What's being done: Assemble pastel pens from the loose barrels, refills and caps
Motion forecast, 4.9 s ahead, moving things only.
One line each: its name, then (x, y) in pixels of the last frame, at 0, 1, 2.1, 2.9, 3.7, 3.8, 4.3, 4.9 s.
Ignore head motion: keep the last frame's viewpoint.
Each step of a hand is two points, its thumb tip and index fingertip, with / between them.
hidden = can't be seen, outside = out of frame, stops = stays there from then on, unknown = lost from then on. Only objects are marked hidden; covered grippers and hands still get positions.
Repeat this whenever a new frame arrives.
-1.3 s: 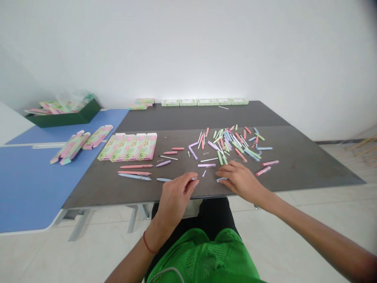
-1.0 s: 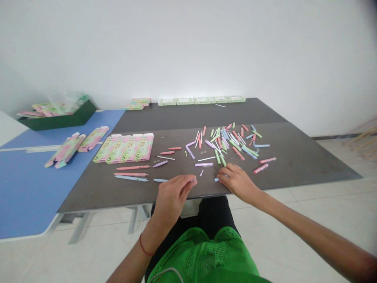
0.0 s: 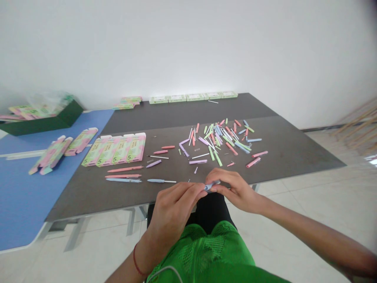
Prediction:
blue upper pen barrel with clip: (212, 186) (208, 187) (211, 191) (199, 175) (201, 183) (200, 184) (199, 184) (196, 186)
blue lower pen barrel with refill: (156, 181) (156, 181) (159, 182) (164, 182) (177, 187) (179, 187) (179, 187) (176, 189)
left hand: (204, 194)/(206, 190) (204, 195)/(200, 183) (156, 183)/(158, 181) (160, 185)/(163, 182) (172, 193)/(177, 188) (175, 193)/(180, 188) (179, 192)/(182, 189) (180, 193)/(181, 188)
right hand: (213, 189)/(207, 188) (207, 188)/(204, 188) (212, 194)/(208, 191) (197, 179)/(196, 177) (195, 185)/(193, 184) (194, 187)/(192, 185) (191, 189)/(190, 186) (186, 185)/(197, 195)

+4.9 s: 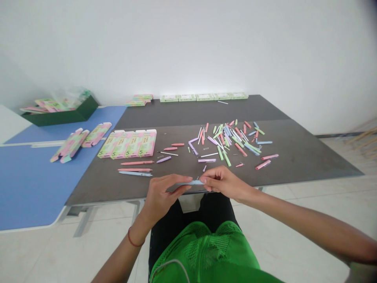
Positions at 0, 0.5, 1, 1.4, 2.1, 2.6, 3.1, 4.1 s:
blue upper pen barrel with clip: (207, 182) (208, 182) (208, 182) (208, 182) (209, 169) (210, 168) (210, 171) (207, 171)
left hand: (191, 188)/(193, 183) (185, 182)/(185, 173) (189, 189)/(187, 180) (190, 189)/(187, 173) (185, 183)/(184, 180) stops
right hand: (197, 180)/(207, 191) (199, 182)/(198, 186) (200, 183)/(199, 186) (201, 184)/(198, 186) (218, 157)/(202, 168) (217, 153)/(204, 171) stops

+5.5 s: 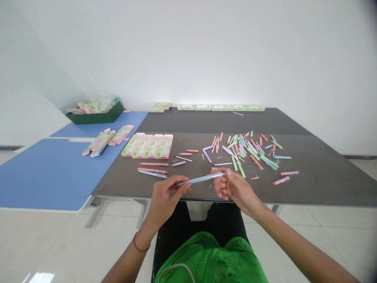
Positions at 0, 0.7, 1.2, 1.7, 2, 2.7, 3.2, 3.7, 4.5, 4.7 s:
blue upper pen barrel with clip: (214, 176) (159, 182) (161, 180) (161, 180) (165, 175) (163, 173) (160, 176) (160, 176) (165, 173) (165, 173)
blue lower pen barrel with refill: (191, 182) (149, 181) (146, 176) (152, 178) (156, 175) (152, 173) (150, 175) (150, 175) (154, 177) (155, 176)
left hand: (189, 185)/(189, 182) (143, 180)/(145, 180) (136, 178)/(141, 173) (153, 179)/(159, 169) (156, 174)/(160, 167) (157, 174)/(157, 165) (154, 175)/(156, 164) (155, 179)/(158, 165) (158, 176)/(156, 163) (155, 172)/(161, 168)
right hand: (225, 171)/(213, 175) (166, 185)/(166, 187) (195, 180)/(190, 175) (250, 187)/(264, 199) (246, 193)/(264, 206) stops

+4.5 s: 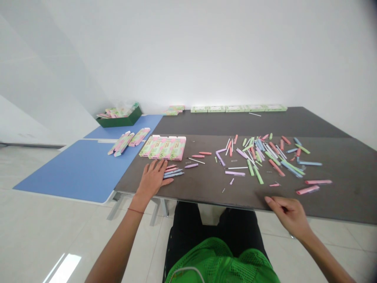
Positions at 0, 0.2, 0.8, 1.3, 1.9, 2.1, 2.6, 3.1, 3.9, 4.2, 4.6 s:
pink pen: (168, 170) (169, 170) (167, 171) (165, 171) (160, 177) stops
left hand: (171, 176)/(170, 163) (168, 172)/(174, 169) (163, 171)/(164, 164) (171, 176)/(166, 170) (177, 174)/(172, 165) (177, 175)/(174, 165) (177, 176)/(180, 164) (204, 209)/(213, 217) (197, 200)/(195, 205) stops

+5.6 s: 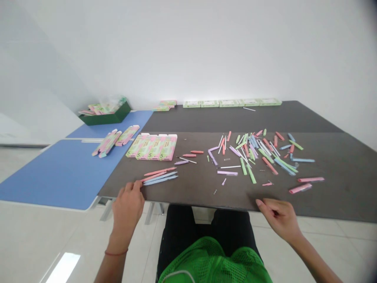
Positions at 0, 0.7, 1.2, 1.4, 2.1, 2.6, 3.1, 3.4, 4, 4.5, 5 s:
pink pen: (150, 178) (152, 169) stops
left hand: (138, 191)/(142, 186) (135, 176)/(141, 168) (190, 198)/(187, 204) (189, 195)/(186, 200) (188, 196)/(185, 199) (188, 196)/(184, 200) stops
right hand: (257, 202)/(277, 220) (257, 202)/(277, 219) (256, 200)/(277, 216) (255, 198)/(275, 213) (260, 196)/(279, 210) (266, 165)/(260, 161) (256, 179)/(259, 189) (246, 201)/(257, 210) (247, 202)/(254, 213) (276, 167)/(272, 165) (265, 160)/(262, 160)

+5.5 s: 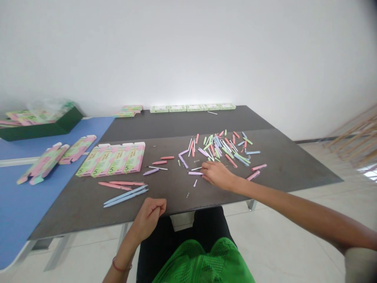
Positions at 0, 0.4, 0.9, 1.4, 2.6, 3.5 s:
right hand: (203, 175)/(205, 177) (210, 173)/(209, 175) (204, 178)/(207, 179) (185, 152)/(181, 151) (213, 192)/(218, 202) (187, 159)/(185, 159)

